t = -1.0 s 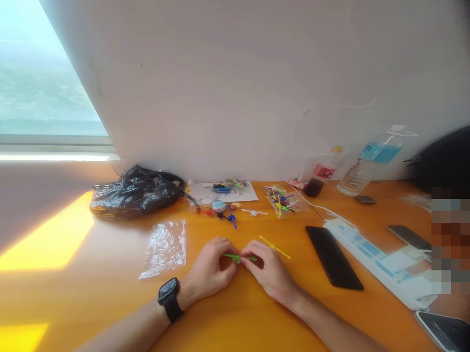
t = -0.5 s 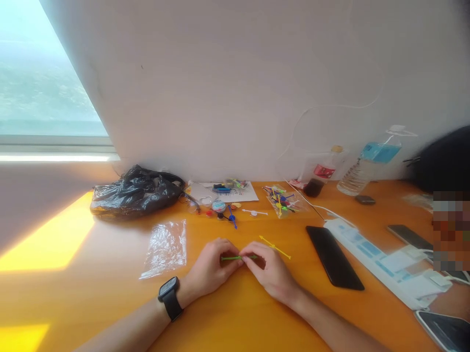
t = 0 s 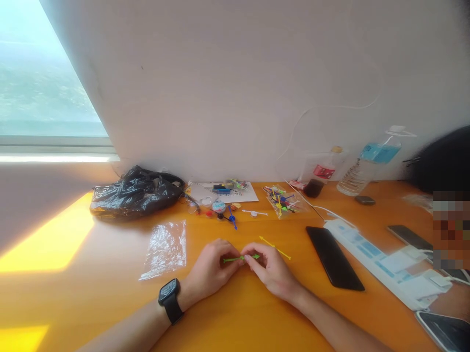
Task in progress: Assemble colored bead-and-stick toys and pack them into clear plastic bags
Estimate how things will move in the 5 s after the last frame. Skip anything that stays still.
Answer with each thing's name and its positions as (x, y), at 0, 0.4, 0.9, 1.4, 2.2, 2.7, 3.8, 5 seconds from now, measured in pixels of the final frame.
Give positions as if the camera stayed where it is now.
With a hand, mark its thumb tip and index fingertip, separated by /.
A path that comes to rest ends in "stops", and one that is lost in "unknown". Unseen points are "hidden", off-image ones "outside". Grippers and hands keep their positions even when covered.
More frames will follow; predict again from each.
green bead-and-stick toy: (239, 259) (239, 256) (241, 259) (241, 257) (241, 259) (237, 225) stops
yellow toy stick: (275, 247) (275, 247) (275, 247) (275, 247) (275, 247) hidden hidden (269, 233)
yellow round bead: hidden hidden hidden hidden hidden hidden (265, 227) (254, 275)
left hand: (242, 260)/(241, 263) (241, 259)/(243, 262) (238, 257)/(241, 263) (238, 254)/(242, 258) (237, 257)/(241, 248) (227, 237)/(227, 231) (228, 238)/(228, 230) (256, 280)/(255, 274)
right hand: (244, 255)/(241, 258) (243, 256)/(242, 258) (243, 255)/(243, 259) (241, 252)/(243, 255) (243, 257)/(244, 253) (257, 239)/(256, 246) (268, 228)/(268, 225) (277, 234)/(276, 239)

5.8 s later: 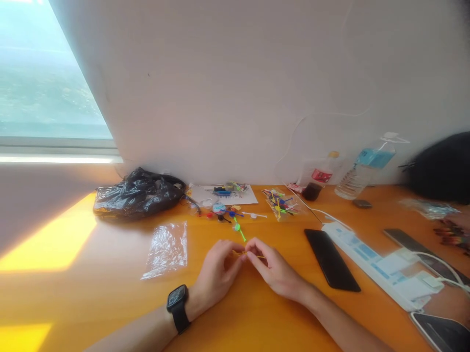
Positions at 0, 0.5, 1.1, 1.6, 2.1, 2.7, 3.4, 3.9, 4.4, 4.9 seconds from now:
clear plastic bag: (167, 249) (167, 249) (167, 249) (167, 249) (167, 249) (176, 260) (246, 233) (247, 246) (239, 261) (239, 220)
left hand: (242, 256)/(243, 251) (241, 258)/(241, 259) (240, 259)/(241, 263) (232, 243)/(232, 239) (211, 256)/(209, 239) (182, 252)/(173, 256) (211, 202)/(209, 206) (222, 199)/(218, 203) (230, 200)/(225, 203) (237, 184)/(244, 178)
right hand: (249, 250)/(248, 256) (246, 252)/(246, 251) (245, 254)/(246, 254) (263, 232)/(268, 250) (260, 234)/(265, 249) (266, 230)/(268, 244) (229, 207)/(240, 214) (249, 207)/(234, 213) (237, 224)/(231, 216) (244, 181)/(244, 184)

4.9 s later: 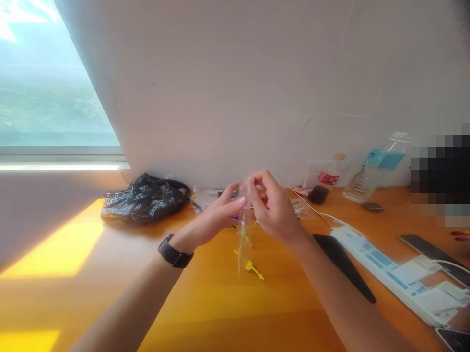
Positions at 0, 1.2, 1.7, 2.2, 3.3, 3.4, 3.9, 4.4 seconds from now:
clear plastic bag: (244, 227) (209, 184) (212, 188) (216, 187) (211, 184) (211, 184) (224, 194) (224, 191)
red bead-and-stick toy: (215, 220) (215, 220) (215, 220) (215, 220) (227, 201) (240, 187) (240, 194) (258, 250)
left hand: (241, 189)/(248, 183) (221, 197)/(223, 188) (223, 206)/(225, 186) (228, 210)/(233, 188) (225, 203)/(229, 186) (225, 202)/(229, 187) (235, 214)/(239, 204) (232, 210)/(239, 195)

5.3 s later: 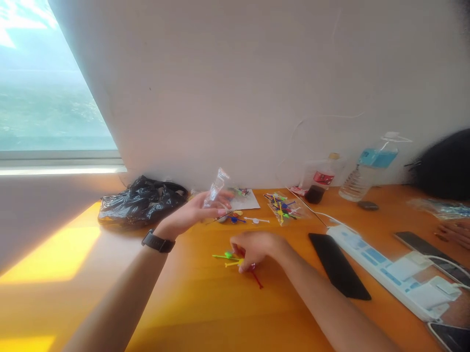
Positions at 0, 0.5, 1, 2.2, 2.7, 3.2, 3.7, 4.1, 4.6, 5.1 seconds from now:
green bead-and-stick toy: (228, 255) (225, 240) (226, 241) (226, 241) (226, 241) (226, 241) (214, 250) (193, 262) (212, 296) (240, 190)
yellow toy stick: (239, 263) (249, 228) (262, 183) (255, 179) (241, 201) (228, 201) (218, 201) (214, 198) (206, 193) (208, 197)
yellow round bead: (242, 263) (251, 228) (263, 183) (251, 182) (240, 204) (227, 202) (218, 201) (214, 198) (206, 193) (208, 197)
clear plastic bag: (217, 192) (218, 192) (216, 193) (242, 202) (240, 202) (234, 203) (221, 198) (219, 196) (211, 192) (214, 194)
black bead-and-stick toy: hidden hidden hidden (236, 227) (233, 228) (225, 230) (222, 221) (224, 214) (215, 213) (215, 215)
red bead-and-stick toy: (253, 269) (259, 240) (268, 194) (239, 211) (238, 214) (231, 211) (225, 209) (218, 209) (210, 204) (211, 208)
left hand: (228, 210)/(234, 196) (226, 212)/(233, 195) (218, 202)/(232, 193) (238, 207)/(253, 204) (240, 207)/(251, 210) (235, 204)/(246, 199) (214, 190)/(231, 186) (211, 187)/(229, 183) (200, 182)/(220, 175) (206, 189)/(224, 181)
right hand: (246, 277)/(240, 257) (237, 240)/(237, 242) (264, 182)/(257, 182) (260, 172)/(258, 178) (252, 180)/(251, 182) (251, 182)/(243, 192) (232, 247)/(233, 247) (205, 267)/(197, 246) (203, 288)/(198, 272) (244, 194)/(244, 195)

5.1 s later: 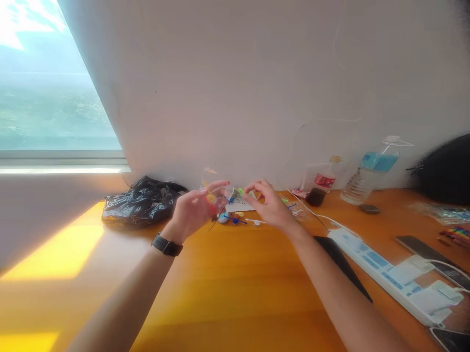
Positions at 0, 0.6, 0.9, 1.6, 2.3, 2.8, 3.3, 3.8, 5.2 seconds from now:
green bead-and-stick toy: (242, 192) (239, 198) (241, 196) (231, 210) (230, 212) (233, 215) (231, 218) (227, 210) (234, 217)
yellow toy stick: (211, 198) (223, 206) (230, 211) hidden hidden hidden hidden (221, 214) hidden
yellow round bead: (211, 198) (223, 206) (230, 211) hidden hidden hidden hidden (221, 214) hidden
clear plastic bag: (216, 196) (232, 204) (234, 206) (232, 206) (232, 209) (237, 211) (232, 212) (227, 206) (233, 216)
black bead-and-stick toy: (217, 216) (228, 230) (230, 233) (230, 231) (228, 232) (232, 234) (228, 235) (226, 230) (229, 237)
red bead-and-stick toy: (214, 208) (228, 221) (230, 223) (230, 221) (228, 223) hidden hidden hidden (231, 233)
white bead-and-stick toy: (257, 222) (257, 222) (257, 222) (257, 222) (262, 177) (241, 200) (231, 210) (226, 202) hidden
blue bead-and-stick toy: (236, 221) hidden hidden hidden hidden hidden hidden (238, 221) (235, 212)
left hand: (208, 191)/(226, 183) (226, 211)/(242, 197) (226, 217)/(245, 200) (220, 216)/(245, 193) (223, 215)/(242, 199) (230, 219)/(243, 207) (224, 216)/(239, 203) (217, 210)/(234, 193) (232, 224)/(244, 204)
right hand: (245, 195)/(246, 197) (245, 190)/(243, 191) (247, 188)/(246, 191) (256, 199)/(252, 201) (266, 174)/(266, 174) (241, 194)/(239, 199) (239, 202)/(224, 202) (243, 225)/(245, 228) (243, 198)/(237, 195)

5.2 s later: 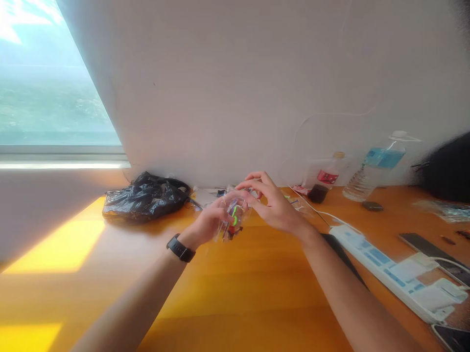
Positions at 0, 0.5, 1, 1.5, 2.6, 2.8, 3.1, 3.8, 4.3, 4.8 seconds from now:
green bead-and-stick toy: (235, 214) (240, 200) (241, 200) (237, 200) (241, 217) (240, 219) (249, 216) (253, 212) (243, 205) (250, 213)
clear plastic bag: (234, 213) (237, 212) (238, 210) (236, 209) (242, 214) (240, 216) (247, 211) (249, 214) (237, 210) (243, 214)
black bead-and-stick toy: (230, 234) (229, 230) (228, 227) (228, 224) (248, 230) (245, 230) (243, 223) (242, 224) (233, 220) (240, 225)
red bead-and-stick toy: (231, 230) (238, 211) (238, 212) (239, 210) (244, 226) (242, 226) (248, 225) (247, 216) (237, 213) (245, 219)
blue bead-and-stick toy: (236, 208) (241, 220) (245, 217) (241, 214) (241, 225) (240, 226) (240, 224) (241, 220) (227, 213) (236, 217)
left hand: (233, 220)/(245, 200) (235, 198)/(234, 182) (239, 206)/(219, 211) (235, 197)/(218, 204) (234, 194)/(231, 191) (233, 192)/(229, 189) (236, 193)/(236, 190) (248, 211)/(246, 207) (233, 189)/(223, 198) (241, 206)/(233, 198)
right hand: (244, 195)/(238, 192) (242, 202)/(239, 187) (246, 198)/(246, 201) (247, 190)/(249, 189) (247, 203)/(249, 204) (247, 204)/(250, 206) (249, 195)/(252, 200) (251, 186)/(251, 194) (249, 190)/(249, 195) (248, 193)/(250, 199)

